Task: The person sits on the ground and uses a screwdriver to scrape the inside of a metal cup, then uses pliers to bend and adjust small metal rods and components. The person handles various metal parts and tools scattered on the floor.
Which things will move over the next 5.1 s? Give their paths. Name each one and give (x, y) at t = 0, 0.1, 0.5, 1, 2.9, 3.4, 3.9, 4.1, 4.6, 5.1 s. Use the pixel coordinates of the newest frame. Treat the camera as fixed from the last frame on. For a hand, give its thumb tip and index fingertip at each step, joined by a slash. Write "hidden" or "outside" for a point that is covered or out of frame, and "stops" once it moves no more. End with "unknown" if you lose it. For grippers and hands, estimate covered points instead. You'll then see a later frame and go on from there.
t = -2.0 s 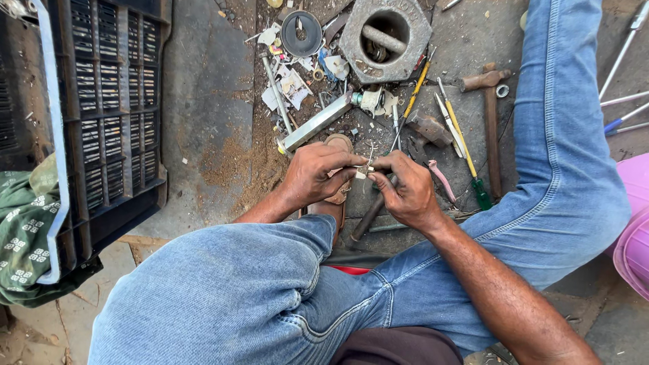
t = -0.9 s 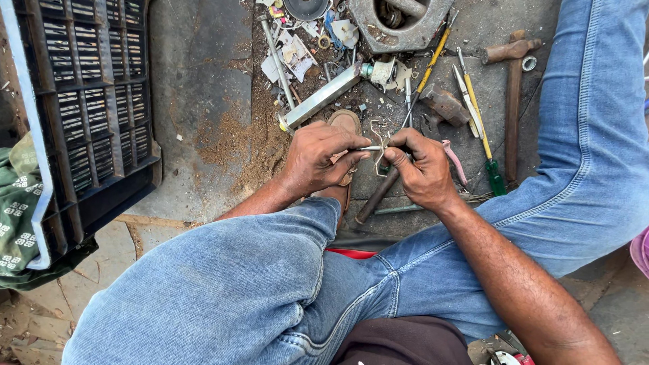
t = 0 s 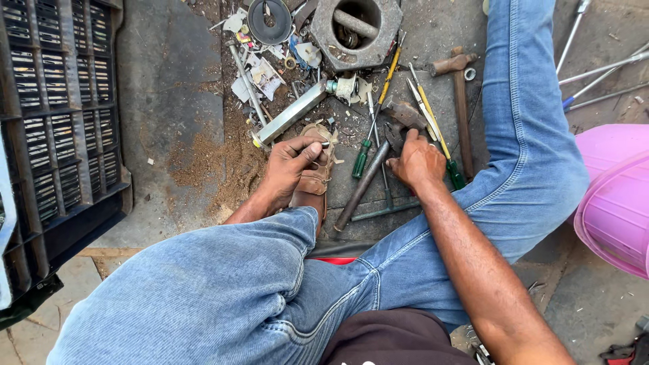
small bent metal bracket with rod: (331, 144) (331, 143) (330, 143) (334, 145) hidden hidden hidden hidden (468, 110) (468, 103)
slim silver pliers: (422, 109) (422, 109) (422, 109) (418, 107) hidden hidden (492, 70) (383, 108) (479, 89) (462, 66)
pliers with red and pink handles: (396, 144) (397, 143) (400, 153) (405, 161) stops
right hand: (388, 162)/(414, 139) (390, 162)/(413, 140) (388, 153)/(415, 140) (425, 120)/(439, 117) unknown

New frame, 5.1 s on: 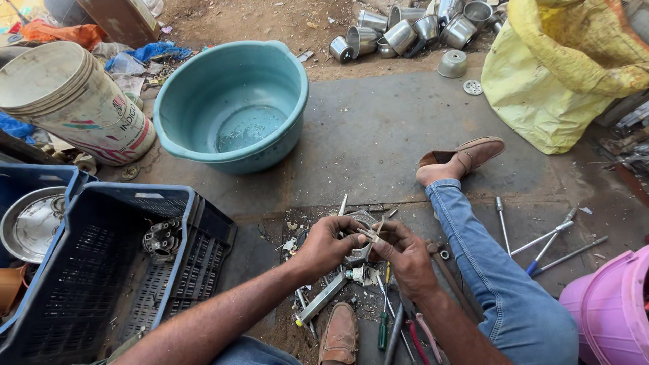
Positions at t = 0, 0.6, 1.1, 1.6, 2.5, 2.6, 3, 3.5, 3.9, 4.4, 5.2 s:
small bent metal bracket with rod: (374, 235) (385, 239) (387, 246) (391, 248) (399, 248) (400, 248) (386, 235) (349, 204) (345, 237) (344, 250) (341, 255)
slim silver pliers: (342, 212) (350, 224) (363, 234) (370, 241) (376, 243) (376, 243) (364, 238) (328, 211) (328, 250) stops
pliers with red and pink handles: (415, 324) (415, 324) (415, 324) (415, 324) (415, 324) (415, 324) (415, 324) (415, 324) (411, 322) (383, 292) (368, 257)
left hand: (364, 238)/(365, 238) (352, 245)/(361, 226) (361, 251)/(360, 245) (369, 254)/(360, 245) (370, 258)/(361, 241) (375, 262)/(367, 252) (370, 269)/(355, 264) (349, 234)/(323, 240) (345, 265)/(339, 265) (323, 253)/(329, 274) (322, 255)/(325, 274)
right hand: (377, 242)/(374, 229) (387, 247)/(388, 235) (391, 254)/(389, 247) (394, 254)/(392, 248) (402, 252)/(397, 247) (403, 252)/(397, 246) (408, 238)/(397, 231) (414, 330)/(435, 316) (408, 330)/(415, 336) (385, 322)/(384, 310) (398, 284)/(395, 247)

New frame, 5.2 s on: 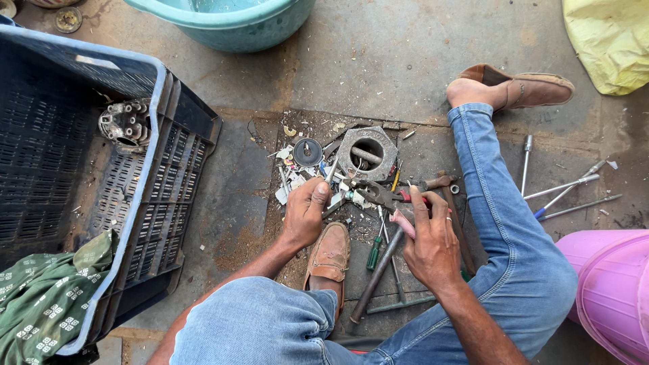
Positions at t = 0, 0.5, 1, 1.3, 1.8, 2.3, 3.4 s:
small bent metal bracket with rod: (346, 184) (349, 187) (354, 189) (362, 198) (373, 224) (368, 200) (350, 192)
slim silver pliers: (329, 176) (332, 180) (336, 183) (344, 191) (356, 211) (349, 195) (336, 198)
pliers with red and pink handles: (393, 204) (394, 208) (396, 210) (404, 216) (418, 247) (415, 214) (396, 194)
left hand: (325, 182)/(323, 201) (330, 187)/(320, 198) (334, 191)/(323, 202) (342, 198)/(329, 204) (355, 219)/(342, 214) (348, 202)/(339, 211) (334, 212)/(335, 203)
right hand: (405, 225)/(415, 187) (410, 229)/(407, 195) (395, 226)/(411, 206) (405, 232)/(415, 217) (415, 277)/(421, 271) (415, 224)/(425, 213) (392, 205)/(415, 190)

